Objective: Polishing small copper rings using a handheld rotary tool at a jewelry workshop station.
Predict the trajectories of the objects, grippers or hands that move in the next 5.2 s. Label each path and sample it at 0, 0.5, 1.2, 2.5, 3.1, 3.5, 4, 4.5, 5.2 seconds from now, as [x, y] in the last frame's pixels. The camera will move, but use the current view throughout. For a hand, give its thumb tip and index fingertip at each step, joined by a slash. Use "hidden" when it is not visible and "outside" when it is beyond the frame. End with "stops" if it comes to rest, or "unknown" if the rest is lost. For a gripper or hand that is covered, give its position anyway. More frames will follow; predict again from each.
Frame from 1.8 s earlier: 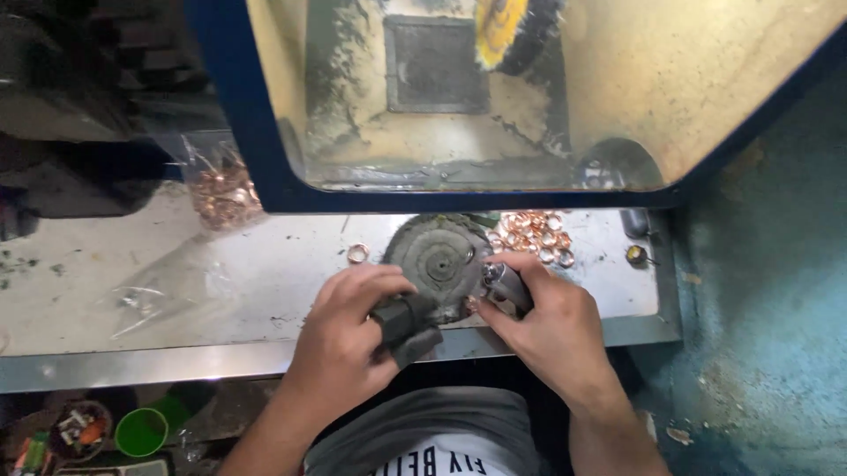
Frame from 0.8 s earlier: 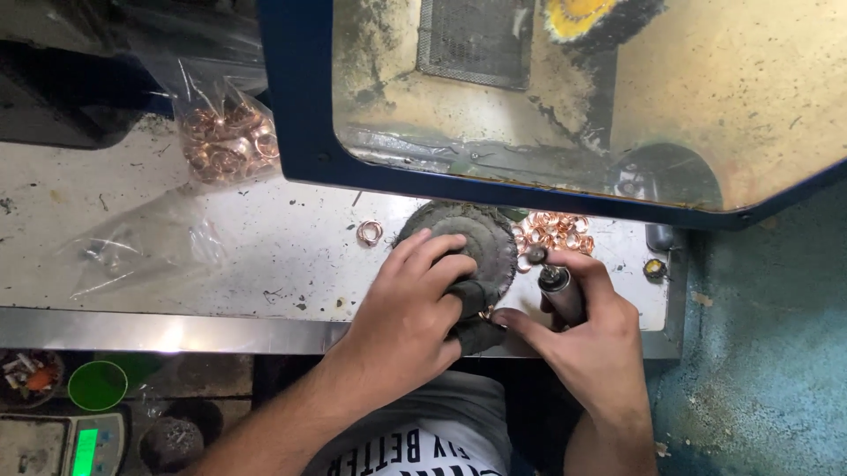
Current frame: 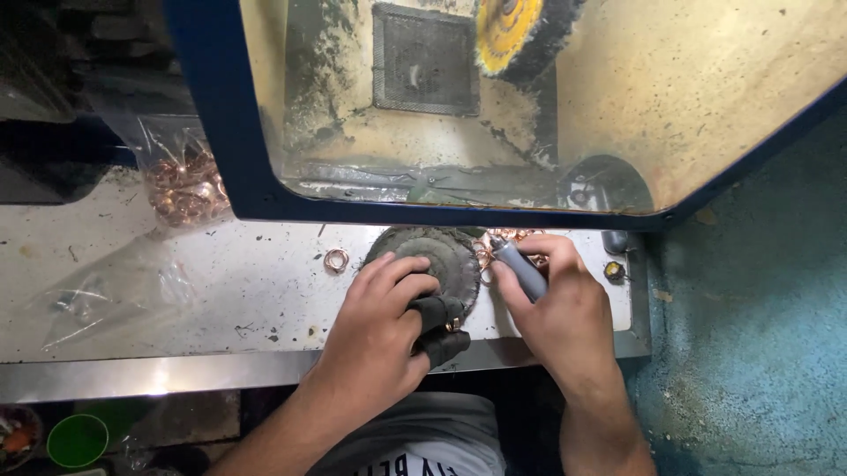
grey handheld rotary tool: [520, 268] [516, 262] [510, 324] [501, 322] [501, 324] [500, 330] [503, 329] stops
right hand: [498, 269]/[525, 247] [496, 265]/[527, 245] [480, 331]/[502, 306] [471, 331]/[493, 305] [474, 335]/[494, 308] stops

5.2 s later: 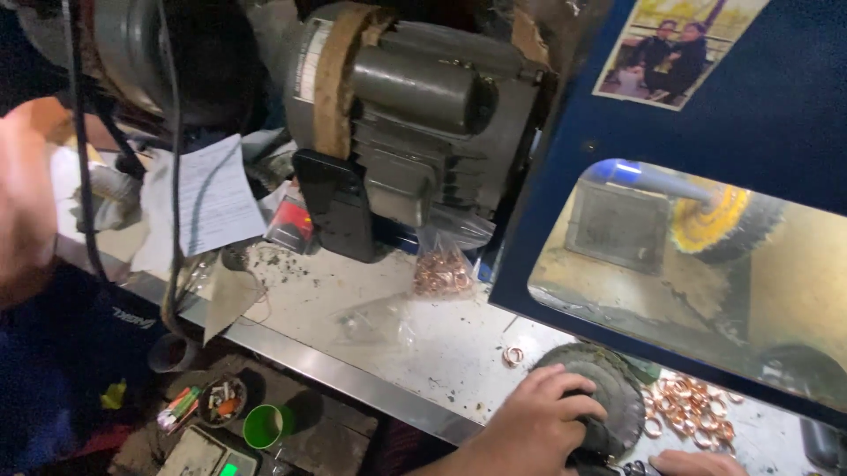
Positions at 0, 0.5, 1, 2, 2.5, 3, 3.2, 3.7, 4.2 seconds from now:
grey handheld rotary tool: outside outside outside outside outside outside [659, 475] outside outside
left hand: [582, 468]/[579, 444] [566, 470]/[573, 444] [563, 458]/[561, 453] [565, 455]/[564, 451] [564, 456]/[563, 450] [561, 454]/[562, 451] [561, 455]/[562, 451] [562, 453]/[563, 450] [599, 467]/[571, 446]

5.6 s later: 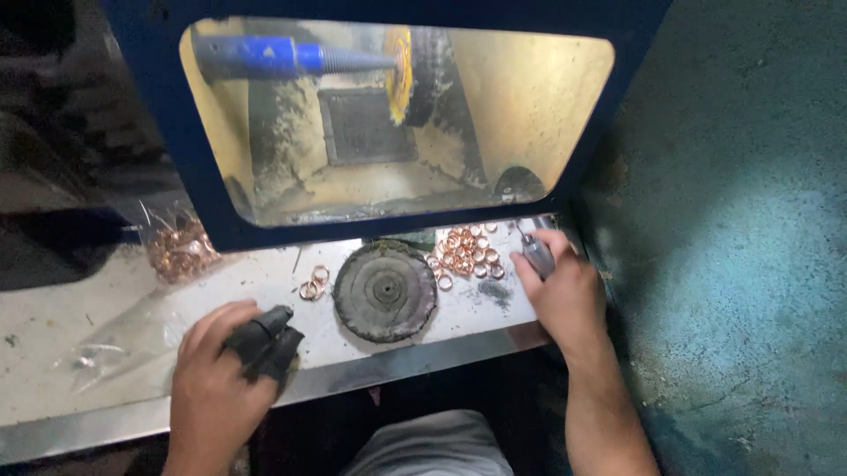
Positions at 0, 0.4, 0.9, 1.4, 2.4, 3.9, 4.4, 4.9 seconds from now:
grey handheld rotary tool: [537, 255] [518, 233] [445, 296] [459, 286] [470, 294] [458, 265] [473, 314] [456, 317]
left hand: [295, 348]/[265, 317] [295, 349]/[269, 320] [317, 353]/[285, 310] [395, 348]/[390, 331] [394, 348]/[393, 335] [389, 348]/[386, 346] stops
right hand: [515, 261]/[534, 239] [497, 229]/[505, 207] [421, 319]/[432, 269] [428, 319]/[444, 257] [432, 335]/[462, 258] [443, 275]/[460, 249] [452, 329]/[470, 302] [435, 330]/[445, 303]

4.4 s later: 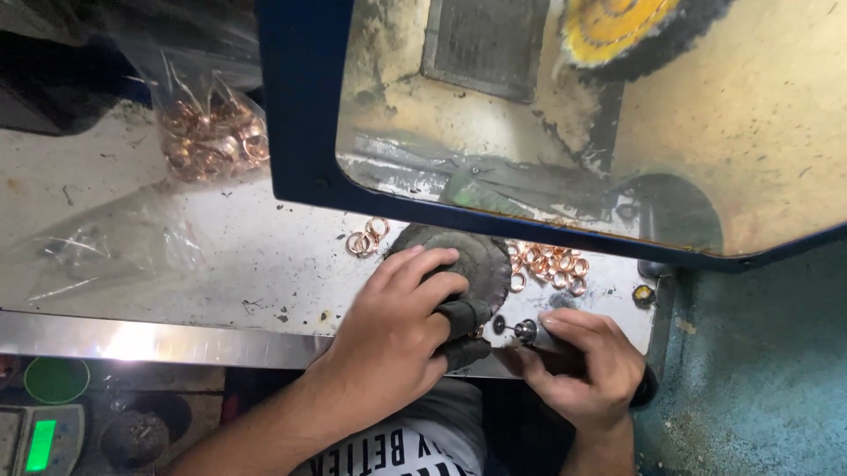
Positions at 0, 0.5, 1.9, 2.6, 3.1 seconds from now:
grey handheld rotary tool: [549, 340] [528, 336] stops
right hand: [515, 345]/[551, 324] [494, 338]/[521, 316] stops

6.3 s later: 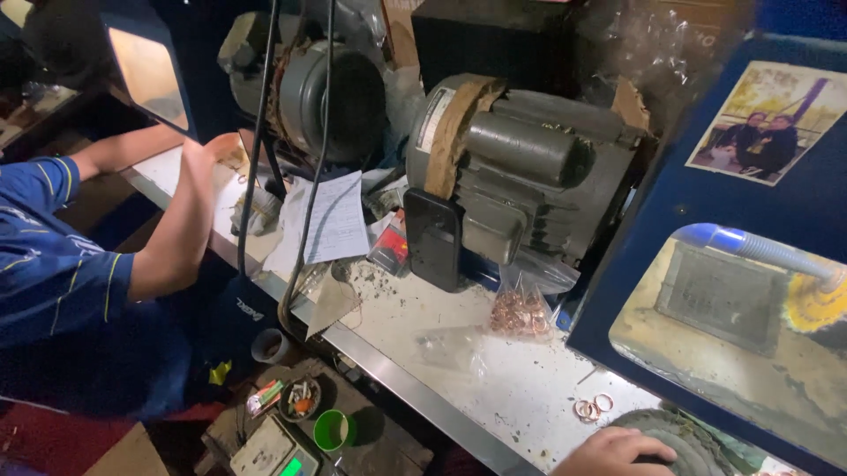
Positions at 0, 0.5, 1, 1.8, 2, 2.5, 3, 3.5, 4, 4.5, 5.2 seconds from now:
left hand: outside outside outside [566, 435]/[577, 395] [562, 433]/[565, 381] [540, 425]/[525, 388] [539, 422]/[525, 391] [540, 455]/[524, 417] [529, 451]/[521, 412] [529, 432]/[528, 406] [544, 443]/[530, 404]

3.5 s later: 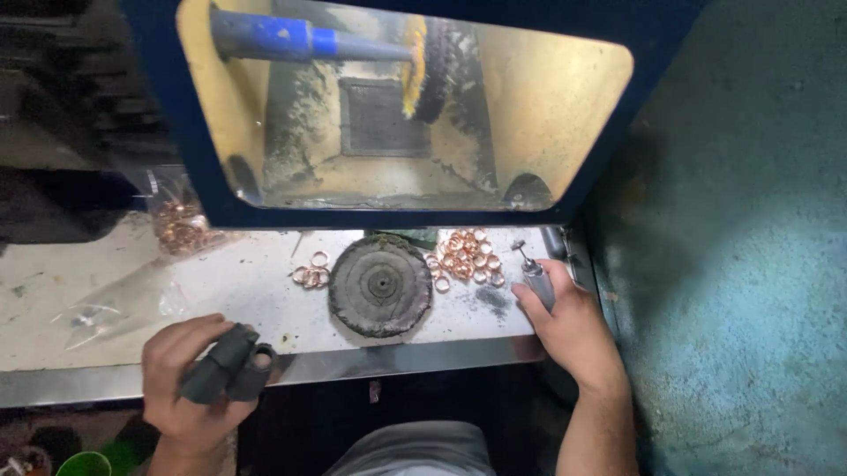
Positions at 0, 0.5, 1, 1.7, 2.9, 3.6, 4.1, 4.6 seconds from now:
grey handheld rotary tool: [539, 284] [532, 299] hidden hidden hidden hidden [291, 420] [291, 420]
left hand: [263, 356]/[229, 333] [244, 363]/[218, 332] [240, 344]/[229, 320] [276, 339]/[243, 314] [278, 332]/[245, 314] [258, 330]/[234, 309] [266, 331]/[243, 304] [267, 344]/[235, 305]
right hand: [518, 289]/[535, 269] [512, 300]/[533, 273] outside/[262, 461] [360, 144]/[361, 101] [352, 120]/[357, 80] [527, 274]/[525, 255] [510, 282]/[505, 271] [455, 295]/[461, 293]

